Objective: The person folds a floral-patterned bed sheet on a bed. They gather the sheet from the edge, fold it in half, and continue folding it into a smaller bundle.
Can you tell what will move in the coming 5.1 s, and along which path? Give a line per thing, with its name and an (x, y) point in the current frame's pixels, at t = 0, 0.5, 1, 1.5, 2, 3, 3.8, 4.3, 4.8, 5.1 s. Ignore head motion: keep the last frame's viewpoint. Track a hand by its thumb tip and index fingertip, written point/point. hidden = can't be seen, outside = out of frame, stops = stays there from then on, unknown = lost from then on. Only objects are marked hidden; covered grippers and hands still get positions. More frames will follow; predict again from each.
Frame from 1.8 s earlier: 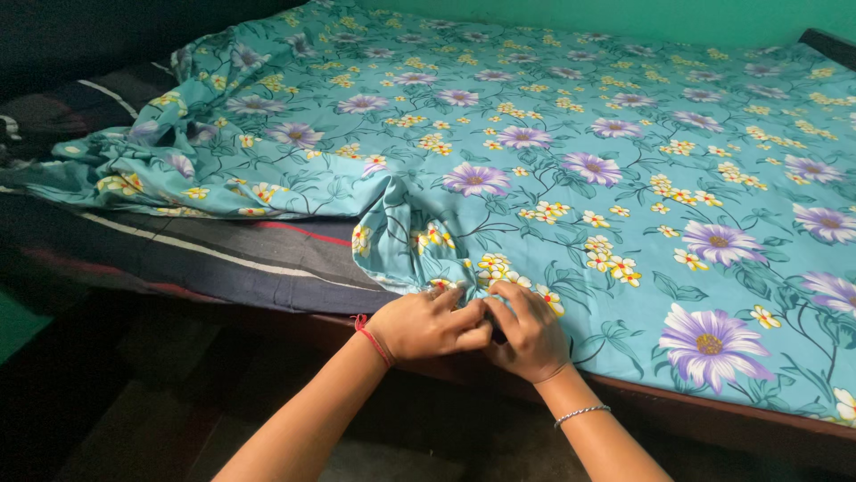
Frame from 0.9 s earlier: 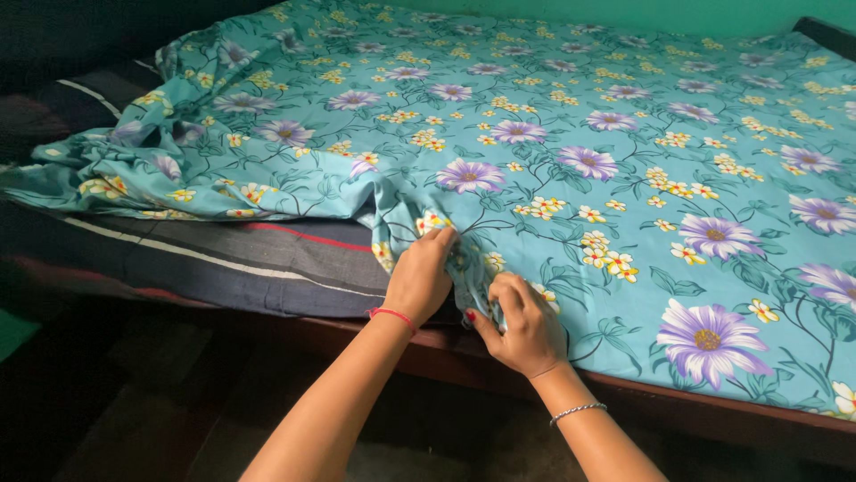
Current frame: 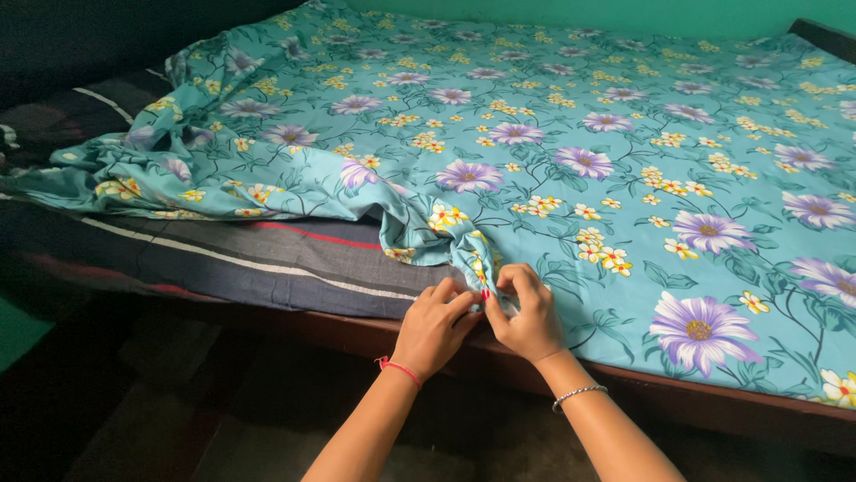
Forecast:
left hand: (478, 316)/(477, 299) (456, 303)/(446, 296) (486, 337)/(488, 326) (480, 349)/(490, 338) (485, 322)/(486, 300) (480, 286)/(474, 273) (513, 312)/(504, 295) (496, 289)/(492, 288) (495, 316)/(473, 291) (501, 326)/(512, 306)
right hand: (489, 293)/(502, 281) (500, 325)/(496, 319) (505, 316)/(508, 306) (503, 326)/(503, 309) (504, 327)/(505, 315) (502, 314)/(518, 296) (538, 285)/(535, 272) (523, 333)/(528, 315) (542, 322)/(535, 309) (545, 319)/(545, 307)

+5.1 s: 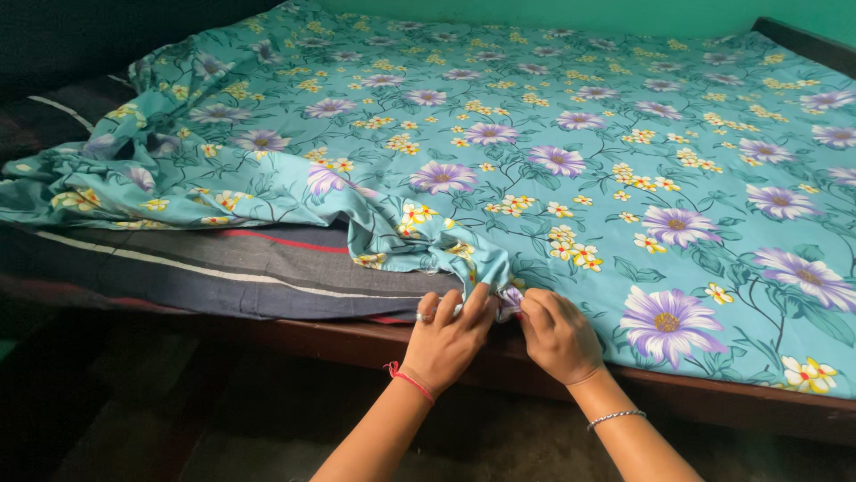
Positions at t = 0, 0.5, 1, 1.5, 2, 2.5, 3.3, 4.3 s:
teal floral bed sheet: (495, 153) (509, 152) (505, 157) (505, 152) (495, 150) (504, 155) (508, 154) (513, 155)
left hand: (481, 322)/(491, 302) (504, 305)/(501, 286) (496, 277)/(511, 261) (492, 285)/(472, 230) (481, 279)/(481, 250) (531, 329)/(516, 305) (534, 316)/(543, 304) (526, 286)/(532, 262)
right hand: (525, 313)/(523, 301) (526, 307)/(529, 297) (530, 310)/(543, 298) (514, 330)/(514, 319) (529, 334)/(519, 321) (560, 311)/(559, 304) (542, 319)/(556, 294) (542, 318)/(551, 303)

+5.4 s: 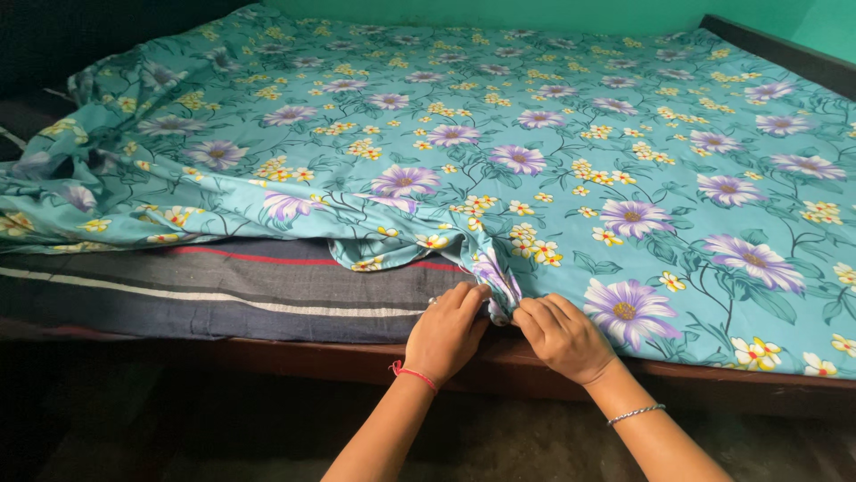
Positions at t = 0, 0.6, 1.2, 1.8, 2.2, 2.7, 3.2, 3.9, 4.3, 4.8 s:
teal floral bed sheet: (464, 155) (463, 154) (462, 155) (462, 152) (473, 152) (472, 151) (480, 151) (463, 160) (479, 162) (498, 169)
left hand: (483, 321)/(486, 293) (479, 317)/(484, 292) (504, 324)/(495, 315) (509, 294)/(508, 245) (540, 274)/(540, 256) (521, 291)/(507, 280) (528, 303)/(529, 262) (517, 337)/(511, 305) (522, 345)/(514, 297) (510, 308)/(494, 297)
right hand: (520, 320)/(520, 307) (532, 322)/(518, 309) (548, 318)/(534, 308) (548, 306)/(551, 295) (533, 307)/(546, 285) (547, 303)/(541, 301) (538, 319)/(535, 292) (543, 333)/(543, 319) (544, 330)/(547, 310) (555, 331)/(539, 316)

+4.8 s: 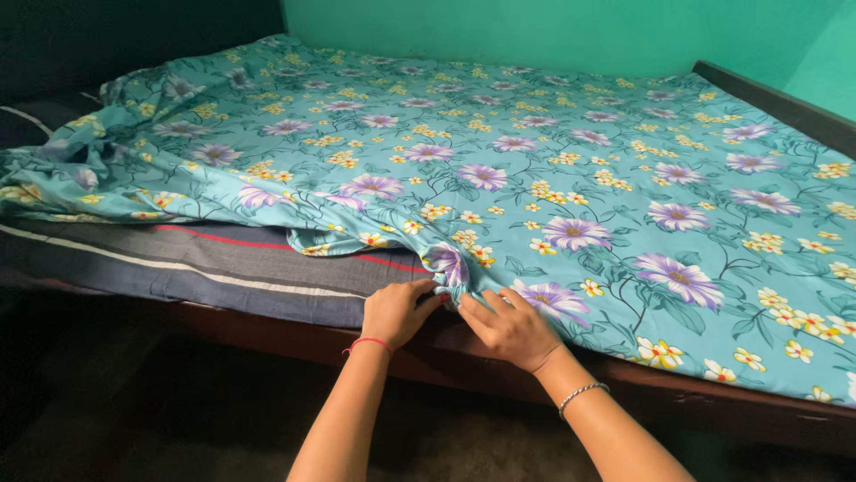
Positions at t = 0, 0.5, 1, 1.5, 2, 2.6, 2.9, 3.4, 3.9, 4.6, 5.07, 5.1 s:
left hand: (443, 298)/(434, 289) (444, 307)/(432, 288) (467, 327)/(477, 300) (467, 295)/(458, 279) (457, 302)/(455, 295) (460, 302)/(457, 295) (456, 290)/(449, 283) (455, 288)/(449, 285) (452, 303)/(472, 262) (450, 295)/(453, 279) (455, 296)/(449, 285) (458, 296)/(452, 288)
right hand: (479, 321)/(466, 305) (486, 313)/(473, 304) (484, 323)/(487, 299) (482, 315)/(487, 304) (476, 330)/(482, 308) (483, 301)/(493, 295) (487, 292)/(488, 288) (473, 306)/(477, 296) (498, 305)/(492, 272) (465, 304)/(481, 278) (517, 261)/(507, 266) (518, 257)/(508, 262)

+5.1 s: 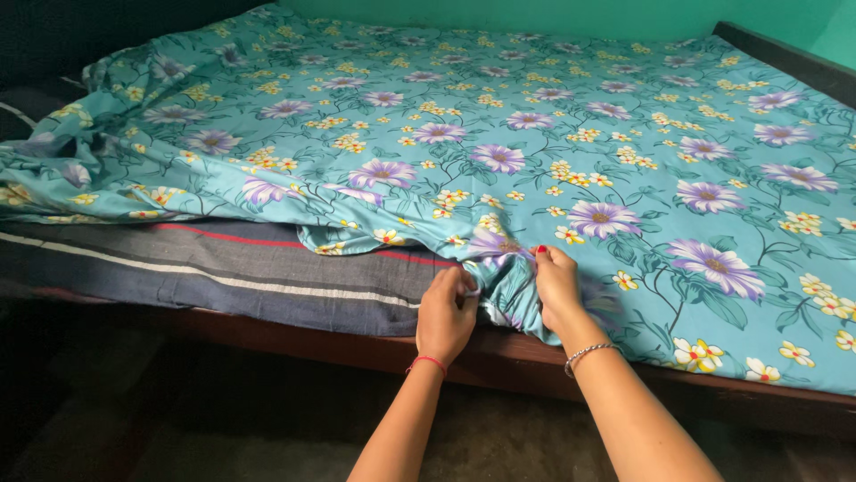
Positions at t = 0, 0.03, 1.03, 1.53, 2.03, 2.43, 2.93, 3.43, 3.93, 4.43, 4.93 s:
left hand: (477, 293)/(469, 281) (480, 293)/(473, 285) (491, 310)/(476, 288) (500, 330)/(516, 301) (498, 300)/(500, 291) (516, 322)/(518, 300) (513, 315)/(515, 296) (523, 335)/(539, 290) (512, 312)/(513, 293) (507, 290)/(500, 275) (531, 277)/(540, 255)
right hand: (538, 250)/(526, 255) (539, 246)/(527, 251) (514, 324)/(511, 311) (525, 311)/(530, 305) (523, 313)/(529, 303) (535, 311)/(540, 303) (543, 318)/(557, 312) (573, 317)/(578, 312) (553, 315)/(560, 304) (583, 318)/(571, 318) (558, 320)/(576, 298)

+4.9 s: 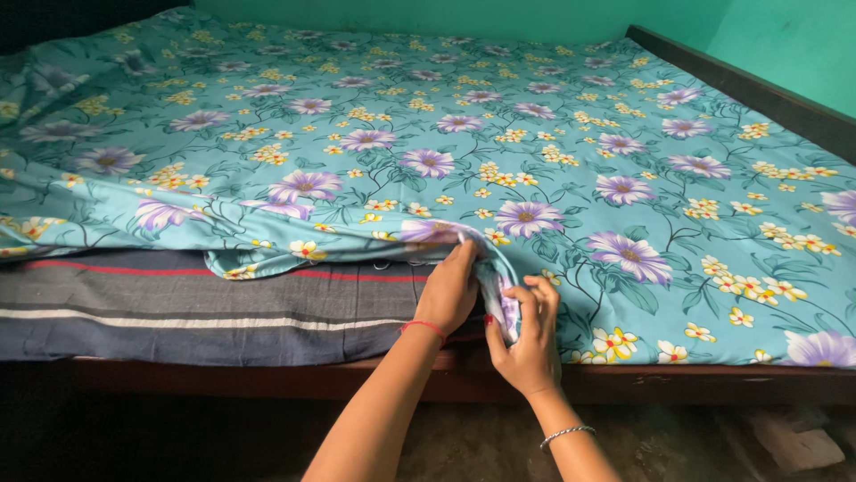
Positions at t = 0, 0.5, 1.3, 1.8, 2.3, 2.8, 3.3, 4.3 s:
teal floral bed sheet: (383, 161) (376, 162) (374, 158) (373, 161) (392, 163) (394, 173) (393, 169) (393, 176)
left hand: (471, 278)/(478, 255) (483, 330)/(498, 302) (471, 286)/(466, 284) (519, 353)/(532, 336) (531, 341)/(538, 328) (538, 351)/(551, 339) (536, 361)/(547, 340) (528, 353)/(545, 314)
right hand: (497, 318)/(511, 295) (518, 306)/(508, 286) (524, 334)/(525, 316) (549, 334)/(553, 324) (538, 336)/(553, 321) (540, 331)/(554, 337) (554, 312)/(549, 314) (580, 352)/(584, 336)

